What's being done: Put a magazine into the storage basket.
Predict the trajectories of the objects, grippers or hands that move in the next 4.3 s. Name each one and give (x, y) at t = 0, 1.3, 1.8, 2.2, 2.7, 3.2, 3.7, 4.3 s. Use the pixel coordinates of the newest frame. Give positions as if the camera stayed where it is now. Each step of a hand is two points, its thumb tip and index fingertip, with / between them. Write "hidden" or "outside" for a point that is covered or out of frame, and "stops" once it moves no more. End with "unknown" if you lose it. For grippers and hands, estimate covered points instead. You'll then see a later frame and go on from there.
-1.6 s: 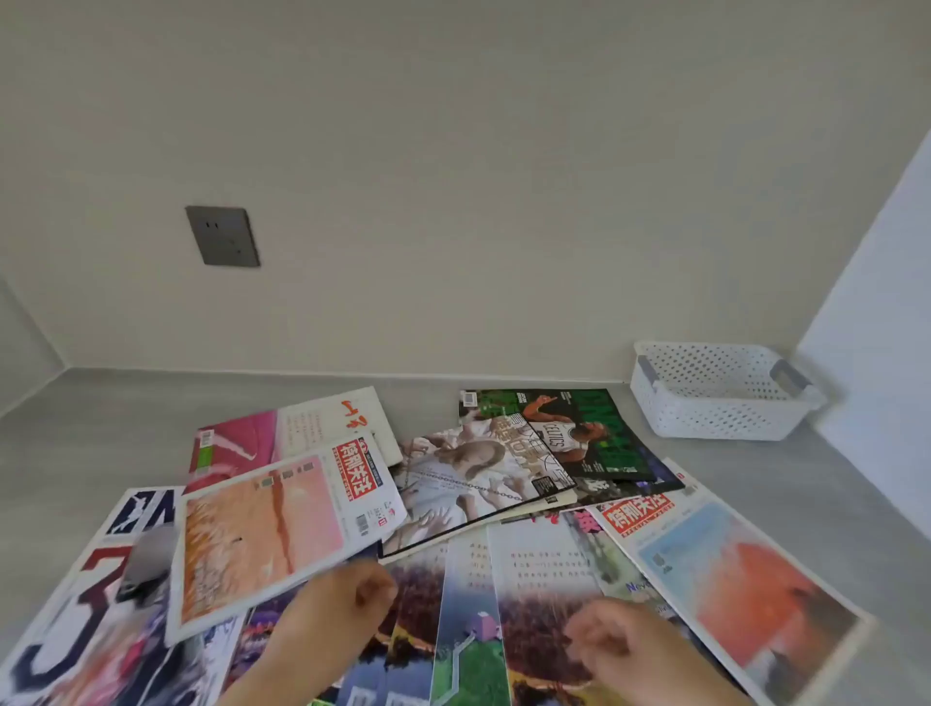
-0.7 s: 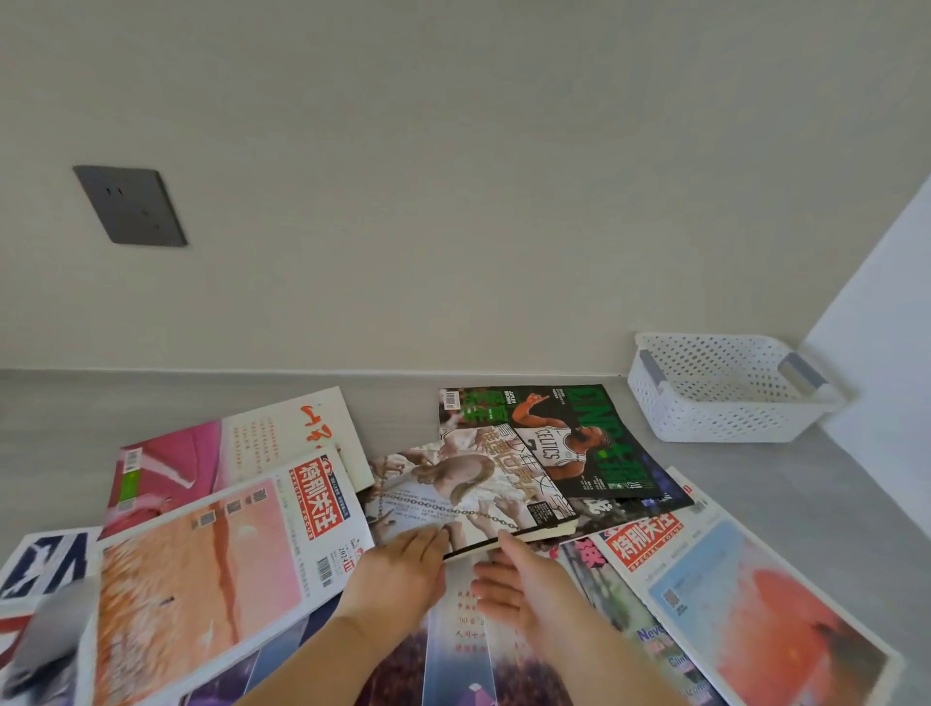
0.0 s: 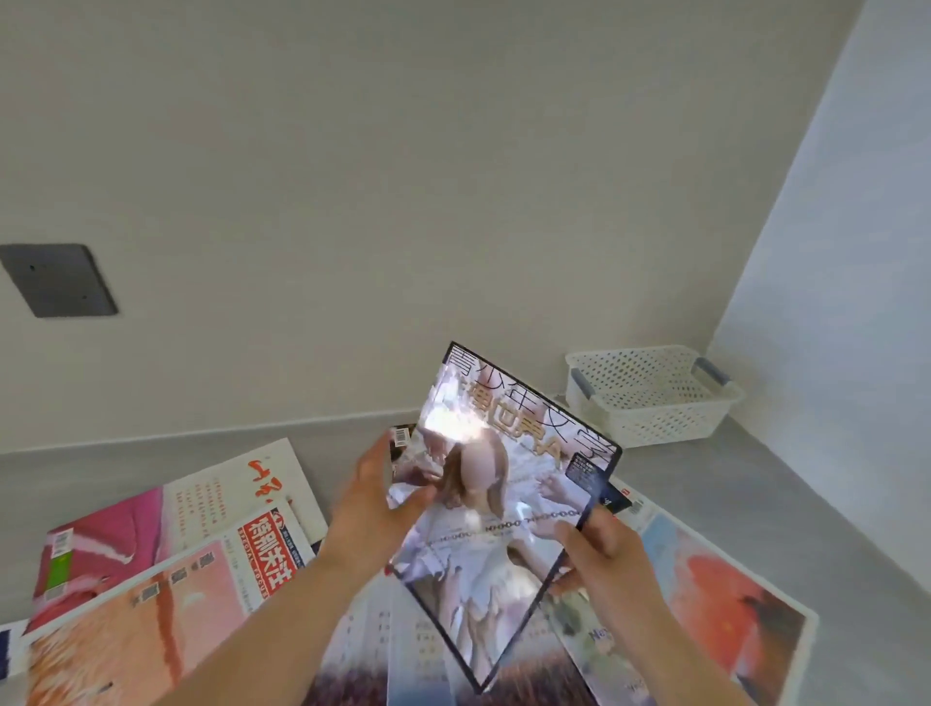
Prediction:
magazine with girl and reaching hands cover: (487, 498) (650, 329) (635, 332) stops
green NBA Celtics magazine: (403, 441) (403, 441) (403, 441) (403, 441) (403, 441) (522, 443) (523, 426) (600, 465)
left hand: (428, 482)/(396, 427) (594, 333)/(596, 341) (582, 333)/(584, 341) (581, 328)/(568, 331) (502, 419)/(509, 415) (463, 513)/(450, 481) (473, 495)/(468, 494) (494, 471)/(473, 448)
right hand: (546, 528)/(539, 526) (695, 323)/(697, 326) (679, 329)/(674, 314) (669, 326)/(662, 311) (669, 384)/(664, 365) (577, 499)/(575, 470) (603, 485)/(602, 484) (602, 495)/(599, 473)

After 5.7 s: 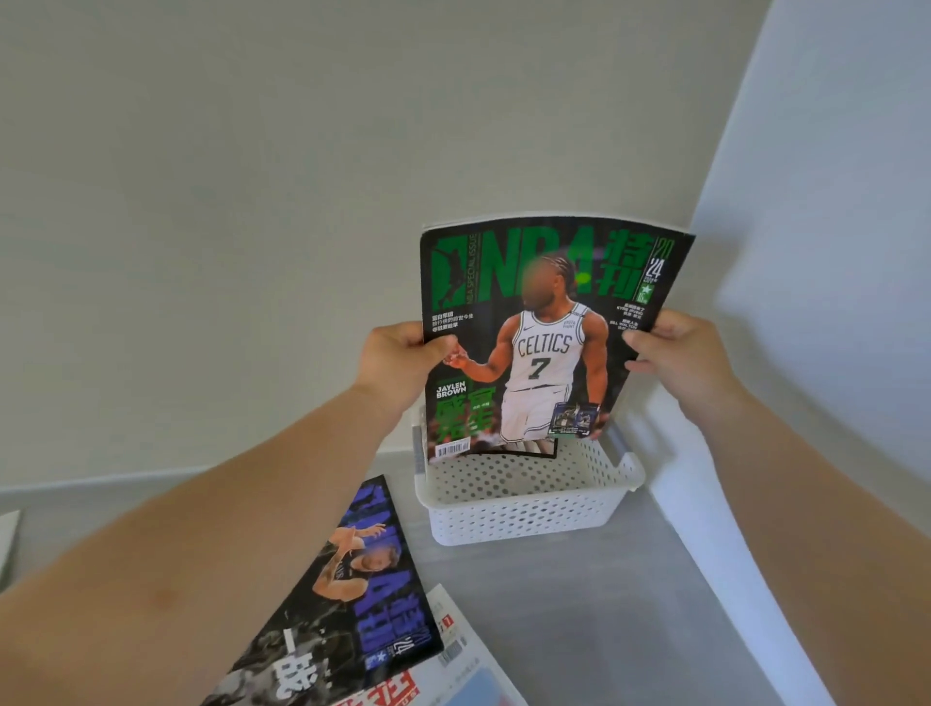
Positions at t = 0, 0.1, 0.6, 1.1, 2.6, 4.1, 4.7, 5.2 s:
green NBA Celtics magazine: (535, 342) (532, 347) (529, 373) (516, 366) stops
black and purple NBA magazine: (335, 619) (335, 619) (335, 619) (335, 619) (298, 616) (271, 652) (296, 585) (473, 381)
left hand: (448, 337)/(456, 340) (449, 344)/(453, 345) (458, 361)/(468, 367) (432, 353)/(425, 345) (182, 591)/(184, 537) (133, 643)/(138, 624) (144, 645)/(157, 613) (339, 427)/(335, 405)
right hand: (624, 332)/(615, 313) (615, 340)/(606, 322) (599, 368)/(592, 352) (584, 376)/(588, 353) outside/(351, 639) (369, 665)/(394, 619) (322, 597)/(315, 575) (544, 365)/(547, 341)

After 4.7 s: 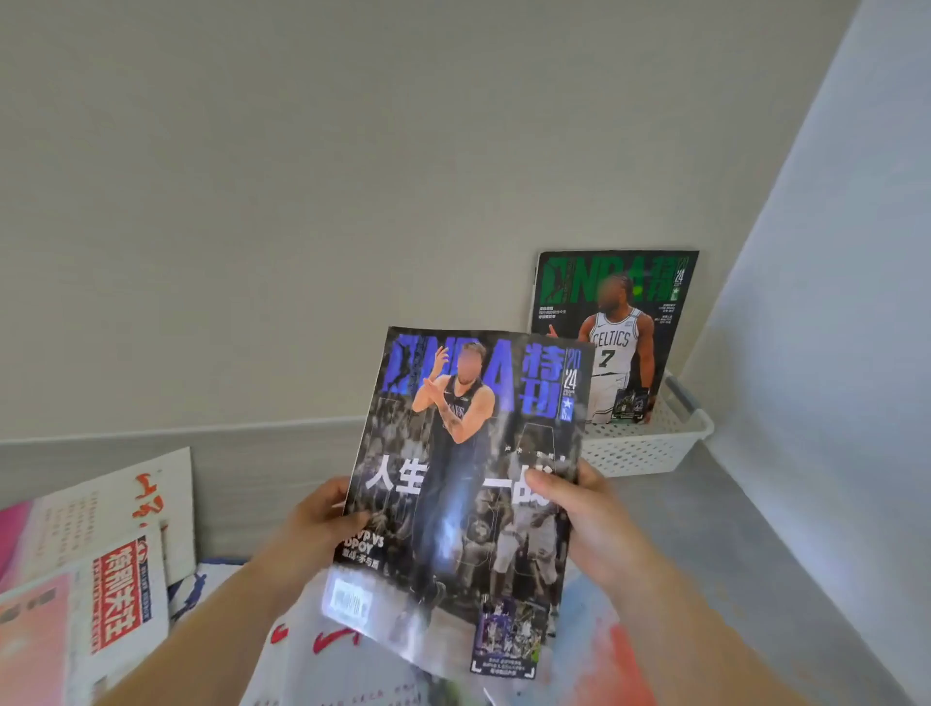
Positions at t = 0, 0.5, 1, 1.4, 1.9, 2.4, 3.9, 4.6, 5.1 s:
black and purple NBA magazine: (463, 488) (607, 334) (636, 307) (618, 345) (607, 345) (601, 345) (619, 266) stops
Special Focus magazine with red and blue cover: (604, 655) (604, 655) (604, 655) (604, 655) (604, 655) (604, 655) (631, 669) (650, 434) (640, 303)
left hand: (364, 521)/(377, 496) (500, 367)/(507, 347) (550, 327)/(554, 318) (536, 368)/(541, 364) (538, 349)/(519, 322) (527, 337)/(516, 340) (540, 630)/(522, 588) (545, 407)/(545, 380) (546, 295)/(550, 284)
right hand: (513, 479)/(514, 460) (669, 318)/(675, 300) (682, 307)/(678, 290) (656, 354)/(658, 338) (657, 356)/(678, 328) (640, 357)/(652, 330) (621, 644)/(638, 592) (688, 456)/(685, 442) (684, 336)/(680, 316)

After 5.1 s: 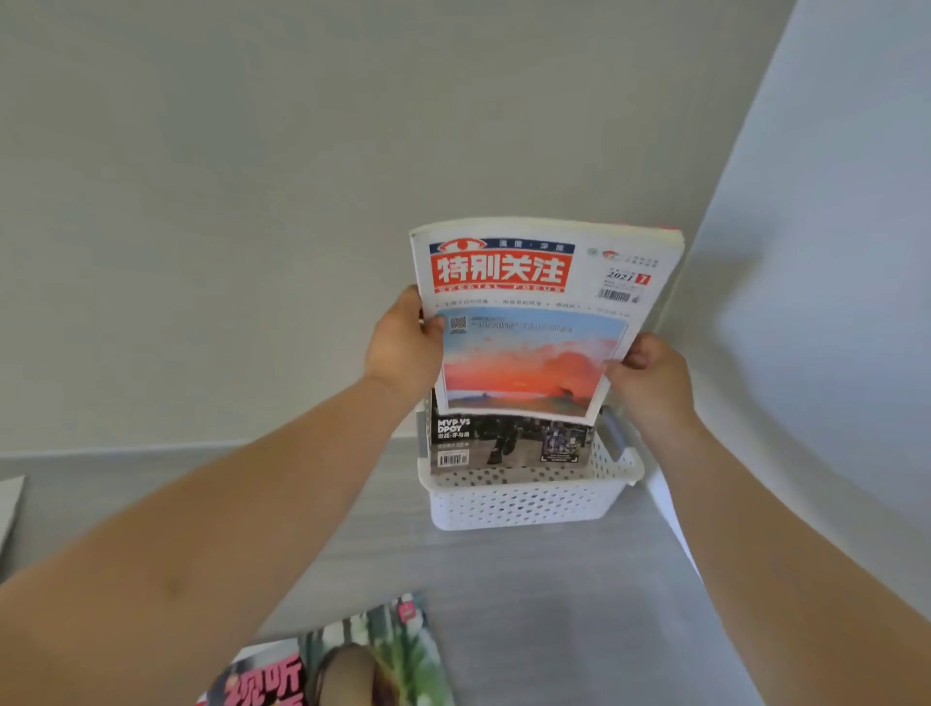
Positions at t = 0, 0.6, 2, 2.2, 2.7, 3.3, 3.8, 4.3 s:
Special Focus magazine with red and blue cover: (531, 328) (521, 383) (511, 378) (513, 378) (512, 384) (512, 384) (512, 384) hidden
English magazine with woman and pink title: (342, 673) (342, 673) (342, 673) (342, 673) (342, 673) outside outside (451, 396)
left hand: (430, 311)/(440, 296) (449, 362)/(446, 369) (450, 398)/(456, 366) (444, 401)/(452, 365) (228, 629)/(246, 586) outside outside (334, 398)/(334, 382)
right hand: (604, 366)/(600, 341) (582, 413)/(575, 403) (546, 423)/(563, 379) (541, 420)/(555, 380) (489, 586)/(502, 515) outside outside/(476, 659) (555, 418)/(548, 402)

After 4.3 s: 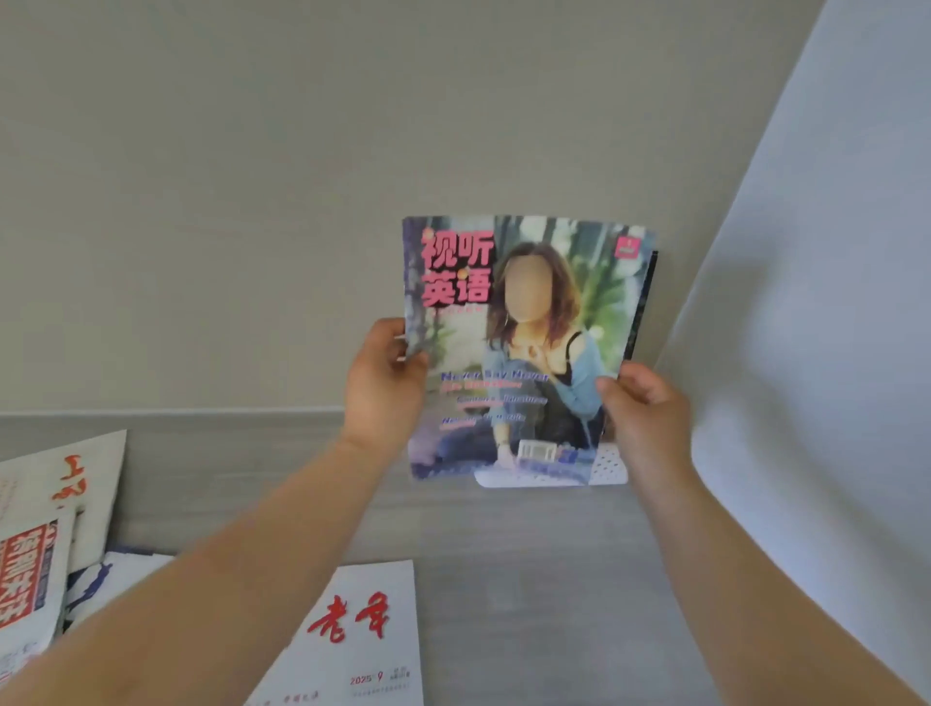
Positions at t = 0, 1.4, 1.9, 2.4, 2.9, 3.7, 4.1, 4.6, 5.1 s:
English magazine with woman and pink title: (516, 352) (550, 355) stops
white magazine with red forest cover: (349, 648) (349, 648) (349, 648) (349, 648) (314, 696) (366, 656) (408, 516) (549, 292) (578, 315)
left hand: (415, 356)/(425, 339) (484, 350)/(469, 332) (488, 349)/(473, 323) (414, 434)/(420, 417) outside/(134, 686) outside/(203, 652) (241, 532)/(261, 487) (453, 293)/(461, 270) (514, 300)/(520, 283)
right hand: (595, 379)/(590, 365) (600, 383)/(612, 353) (586, 382)/(597, 351) (566, 429)/(583, 380) outside (361, 702)/(420, 625) (485, 577)/(473, 558) (651, 318)/(653, 297) (652, 339)/(651, 315)

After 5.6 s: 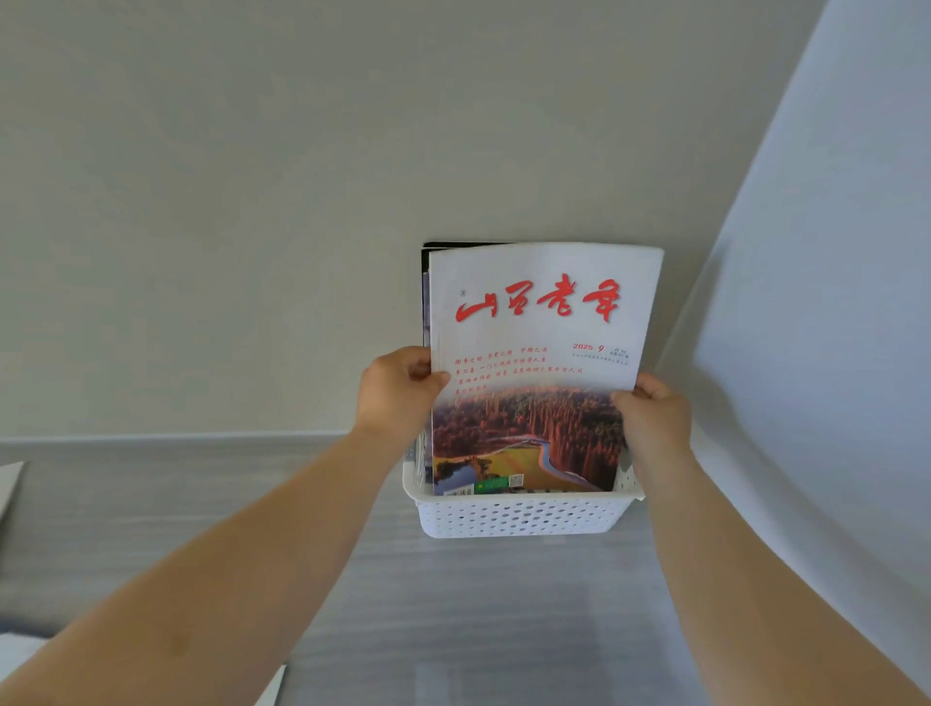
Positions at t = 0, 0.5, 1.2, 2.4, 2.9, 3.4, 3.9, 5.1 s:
white magazine with green lake cover: outside outside outside outside outside outside (356, 531) (541, 388)
left hand: (440, 369)/(445, 357) (434, 357)/(402, 324) (453, 395)/(435, 351) outside outside outside outside (447, 380)/(443, 358)
right hand: (609, 395)/(602, 366) (607, 383)/(632, 361) (590, 396)/(593, 361) (322, 682)/(341, 610) outside outside outside (601, 419)/(599, 404)

